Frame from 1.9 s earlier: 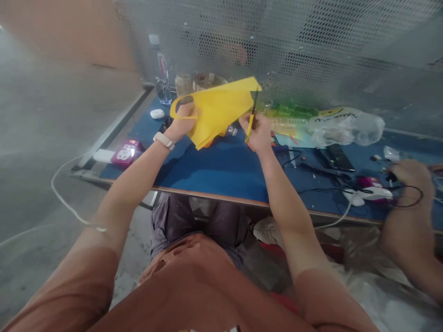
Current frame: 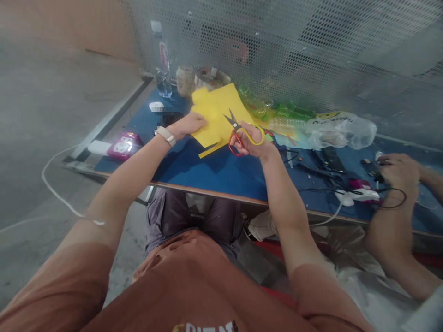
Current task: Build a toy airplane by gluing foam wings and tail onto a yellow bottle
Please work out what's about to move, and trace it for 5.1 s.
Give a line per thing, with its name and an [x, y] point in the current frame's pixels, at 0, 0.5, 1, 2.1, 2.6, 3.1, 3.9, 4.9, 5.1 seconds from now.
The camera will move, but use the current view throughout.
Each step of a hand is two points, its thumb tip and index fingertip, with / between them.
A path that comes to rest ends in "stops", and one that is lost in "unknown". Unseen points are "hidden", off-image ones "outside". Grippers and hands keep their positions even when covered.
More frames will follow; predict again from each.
yellow foam sheet: [218, 114] [216, 122] [217, 124] [215, 128] [215, 128] [215, 128] [214, 126] [215, 128] [216, 124]
scissors with yellow and red handles: [240, 132] [238, 141] [237, 140] [232, 138] [232, 139] [233, 140] [230, 140] [229, 143] [229, 144]
left hand: [212, 123]/[199, 126] [212, 114]/[202, 121] [218, 114]/[200, 121] [217, 114]/[201, 121] [223, 116]/[202, 122] [221, 114]/[203, 123] [220, 114]/[204, 120] [224, 122]/[209, 123] unknown
right hand: [231, 117]/[233, 143] [229, 135]/[235, 153] [227, 135]/[232, 152] [222, 137]/[228, 149] [223, 138]/[227, 150] [223, 139]/[227, 148] [220, 141]/[226, 150] [219, 146]/[225, 158] [218, 145]/[224, 156]

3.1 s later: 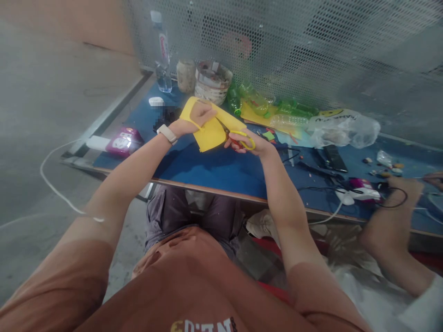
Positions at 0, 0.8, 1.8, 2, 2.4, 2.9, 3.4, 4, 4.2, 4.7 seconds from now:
yellow foam sheet: [216, 125] [215, 122] [216, 125] [217, 120] [220, 99] [225, 95] [225, 86] [215, 93] [216, 93] [217, 111]
scissors with yellow and red handles: [235, 136] [232, 137] [231, 140] [230, 140] [239, 121] [239, 121] [233, 124] [229, 126] [229, 126] [225, 128]
left hand: [223, 110]/[203, 119] [221, 110]/[205, 116] [226, 118]/[210, 119] unknown
right hand: [224, 135]/[228, 145] [222, 138]/[227, 147] [220, 143]/[225, 155] [219, 142]/[225, 154] [232, 102]/[220, 122] [237, 104]/[220, 122] [223, 107]/[217, 126] [221, 114]/[218, 133] [221, 111]/[216, 129] [212, 116]/[216, 135]

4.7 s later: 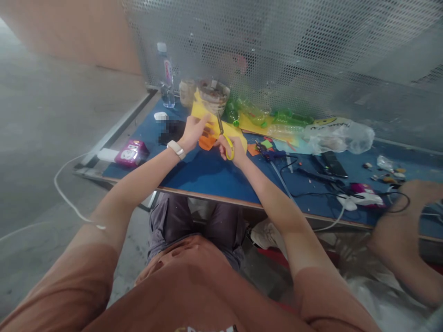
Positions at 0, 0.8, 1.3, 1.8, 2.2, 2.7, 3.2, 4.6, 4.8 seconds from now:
yellow foam sheet: [216, 124] [214, 112] [218, 119] [218, 124] [218, 125] [218, 122] [218, 124] stops
left hand: [218, 109]/[209, 119] [203, 103]/[203, 105] [204, 110]/[202, 110] [209, 112]/[204, 113] [217, 122]/[212, 115] [217, 118]/[211, 119] [220, 118]/[213, 117] [213, 112]/[207, 115] [214, 113]/[208, 115]
right hand: [211, 128]/[216, 145] [222, 135]/[218, 153] [223, 130]/[216, 148] [220, 130]/[214, 148] [221, 130]/[215, 149] [220, 131]/[216, 149] [217, 128]/[217, 149] [214, 126]/[221, 148] [214, 126]/[222, 147]

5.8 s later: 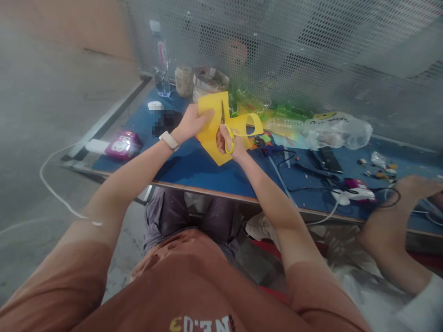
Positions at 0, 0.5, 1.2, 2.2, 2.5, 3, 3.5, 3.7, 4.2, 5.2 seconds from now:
yellow foam sheet: [216, 125] [216, 127] [215, 129] [215, 131] [214, 132] [215, 133] [213, 137] stops
left hand: [216, 110]/[208, 115] [216, 110]/[208, 116] [217, 113]/[209, 117] [217, 113]/[208, 116] [216, 108]/[206, 115] [216, 110]/[206, 115] [214, 107]/[202, 113] [215, 107]/[202, 110] [215, 102]/[195, 112] [216, 108]/[197, 109]
right hand: [212, 116]/[221, 140] [209, 117]/[221, 140] [212, 117]/[220, 141] [210, 116]/[220, 139] [209, 120]/[221, 140] [216, 120]/[222, 142] [212, 121]/[225, 143] [210, 123]/[224, 142] [210, 126]/[227, 143] [207, 127]/[225, 143]

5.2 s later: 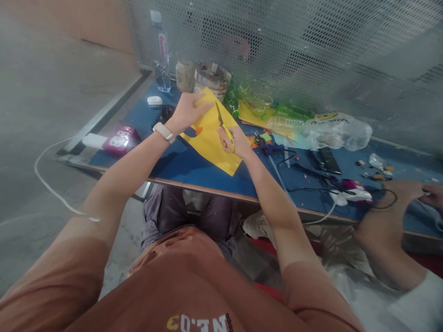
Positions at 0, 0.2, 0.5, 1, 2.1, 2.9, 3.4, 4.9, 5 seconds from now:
right hand: [207, 124]/[226, 140] [208, 123]/[226, 139] [209, 123]/[225, 140] [208, 123]/[226, 141] [209, 121]/[223, 142] [212, 117]/[224, 140] stops

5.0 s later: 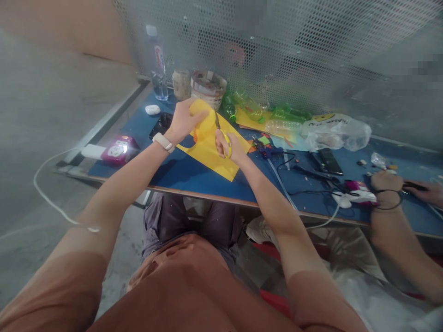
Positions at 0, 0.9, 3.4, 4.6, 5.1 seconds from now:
yellow foam sheet: [210, 145] [209, 144] [216, 145] [222, 73] [219, 79]
scissors with yellow and red handles: [221, 135] [220, 135] [242, 132] [221, 98] [219, 74]
left hand: [213, 109]/[198, 113] [213, 111]/[199, 104] [196, 110]/[192, 104] [191, 105]/[188, 101] [195, 110]/[192, 106]
right hand: [210, 124]/[220, 147] [207, 127]/[220, 146] [233, 136]/[239, 132] [207, 89]/[216, 93] [211, 80]/[218, 81]

